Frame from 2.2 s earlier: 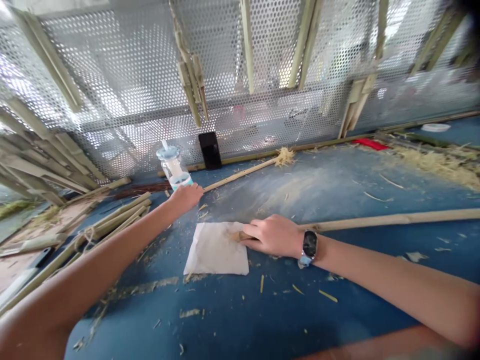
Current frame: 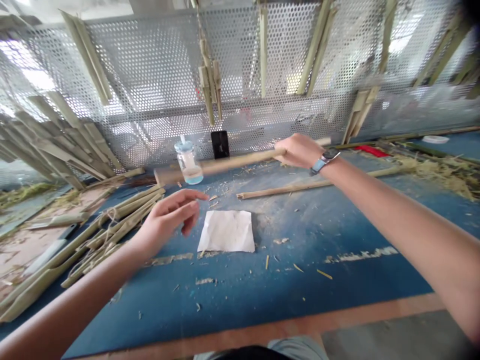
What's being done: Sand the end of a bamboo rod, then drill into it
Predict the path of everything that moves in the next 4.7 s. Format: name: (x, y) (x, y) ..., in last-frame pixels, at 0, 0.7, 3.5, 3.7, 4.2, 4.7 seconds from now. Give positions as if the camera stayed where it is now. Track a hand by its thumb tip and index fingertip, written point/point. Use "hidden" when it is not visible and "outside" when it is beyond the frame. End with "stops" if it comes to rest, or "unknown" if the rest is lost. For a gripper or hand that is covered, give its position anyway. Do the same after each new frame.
pale bamboo rod with tapered tip: (244, 160) (272, 81) (215, 114) (233, 115) (225, 120) (252, 118)
white sandpaper sheet: (227, 231) (253, 220) (253, 227) (254, 228) (255, 231) (255, 223)
left hand: (199, 203)/(208, 202) (255, 228)/(251, 218) (257, 235)/(255, 210) (258, 236)/(256, 213) (259, 241)/(257, 213) (260, 242)/(254, 208)
right hand: (268, 152)/(285, 158) (238, 85)/(258, 117) (230, 200)/(246, 207) (231, 197)/(246, 209) (236, 203)/(251, 210) (238, 185)/(251, 196)

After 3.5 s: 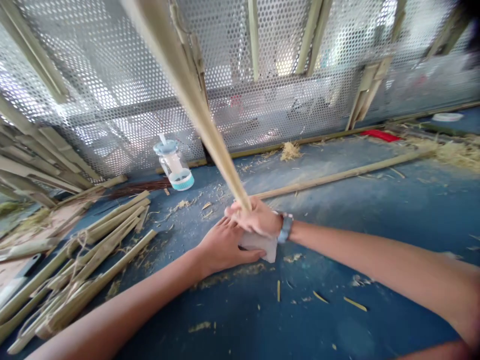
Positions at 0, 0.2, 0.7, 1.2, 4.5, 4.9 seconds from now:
pale bamboo rod with tapered tip: (191, 100) (218, 99) (210, 107) (249, 104) (219, 141) (228, 130)
left hand: (262, 251)/(257, 219) (263, 254)/(258, 223) (266, 260)/(259, 222) stops
right hand: (225, 217)/(246, 222) (226, 212)/(247, 224) (233, 220)/(254, 225) (235, 193)/(252, 206) (226, 215)/(246, 227) (227, 204)/(245, 219)

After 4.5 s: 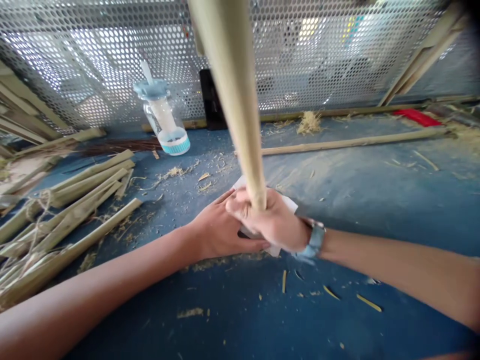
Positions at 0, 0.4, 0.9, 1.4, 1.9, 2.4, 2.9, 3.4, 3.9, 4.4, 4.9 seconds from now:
pale bamboo rod with tapered tip: (234, 70) (252, 50) (276, 51) (257, 56) (247, 59) (284, 58) (282, 60) (264, 63) (345, 63) (331, 38) (407, 121)
left hand: (270, 244)/(265, 202) (270, 247)/(262, 196) (269, 245)/(259, 193) (268, 244)/(263, 199) (269, 246)/(259, 195) (268, 245)/(258, 191) (269, 246)/(259, 193) (269, 243)/(260, 198) (264, 219)/(258, 191) (258, 214)/(255, 212) (251, 205)/(245, 212)
right hand: (231, 191)/(254, 208) (233, 176)/(254, 197) (244, 157)/(262, 181) (237, 174)/(257, 201) (237, 172)/(255, 194) (252, 148)/(270, 173) (252, 148)/(268, 173) (234, 171)/(253, 198) (280, 116)/(281, 153) (262, 153)/(256, 184) (276, 194)/(290, 210)

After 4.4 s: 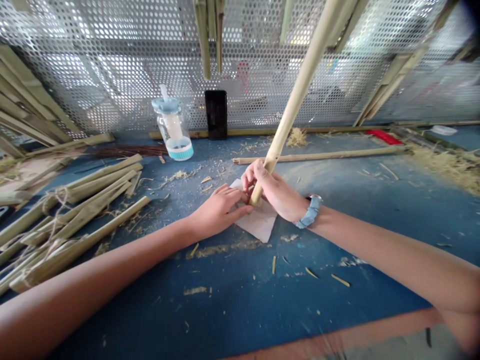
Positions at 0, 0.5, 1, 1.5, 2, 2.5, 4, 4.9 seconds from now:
pale bamboo rod with tapered tip: (300, 88) (354, 140) (363, 197) (383, 205) (396, 242) (427, 235) (368, 208) (361, 226)
white sandpaper sheet: (254, 212) (258, 213) (255, 214) (255, 210) (256, 211) (256, 210) (257, 192) (258, 193)
left hand: (253, 209)/(251, 209) (247, 202)/(242, 208) (251, 209)/(250, 212) (260, 226)/(253, 193) (261, 227)/(253, 191) (262, 221)/(241, 205) (266, 250)/(268, 216) (259, 247)/(267, 218)
right hand: (257, 158)/(252, 183) (267, 190)/(279, 206) (276, 219)/(267, 198) (287, 211)/(291, 210) (289, 219)/(293, 219) (303, 208)/(316, 207) (265, 208)/(271, 207) (270, 206)/(278, 208)

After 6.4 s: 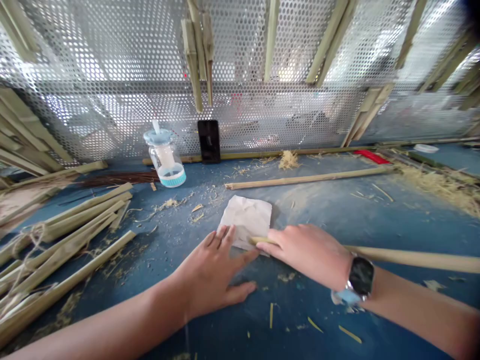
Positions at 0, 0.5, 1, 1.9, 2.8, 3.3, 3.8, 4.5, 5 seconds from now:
pale bamboo rod with tapered tip: (367, 254) (374, 245) (374, 259) (377, 258) (381, 241) (375, 257) (382, 249) (387, 242) (384, 252)
left hand: (251, 287)/(258, 249) (253, 287)/(258, 250) (250, 290)/(258, 252) (247, 289)/(257, 250) (247, 289)/(251, 255) (251, 289)/(265, 257) (250, 290)/(268, 263) stops
right hand: (265, 238)/(279, 242) (270, 235)/(285, 241) (273, 239)/(286, 245) (273, 239)/(290, 247) (276, 237)/(293, 245) (280, 240)/(284, 243) (280, 231)/(293, 237) (285, 237)/(290, 240) (281, 238)/(286, 241)

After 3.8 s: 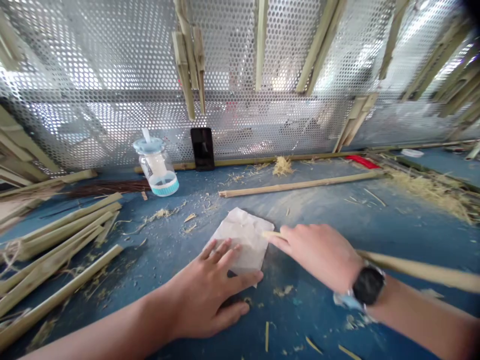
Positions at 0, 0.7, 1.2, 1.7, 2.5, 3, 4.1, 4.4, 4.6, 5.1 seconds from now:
pale bamboo rod with tapered tip: (379, 260) (383, 252) (381, 263) (386, 243) (389, 269) (396, 247) (386, 270) (382, 242) (377, 266) (377, 263)
left hand: (245, 308)/(263, 276) (247, 308)/(264, 276) (247, 309)/(264, 279) (244, 309)/(264, 279) (244, 308)/(266, 279) (248, 319)/(266, 281) (249, 317)/(257, 278) (246, 304)/(255, 272) (245, 300)/(255, 270) (247, 302)/(250, 270)
right hand: (276, 242)/(289, 247) (281, 248)/(286, 251) (276, 249)/(282, 251) (276, 245)/(285, 250) (278, 255)/(278, 258) (276, 241)/(282, 244) (282, 248)/(286, 249) (284, 245)/(284, 244) (281, 263)/(275, 259) (277, 260)/(284, 261)

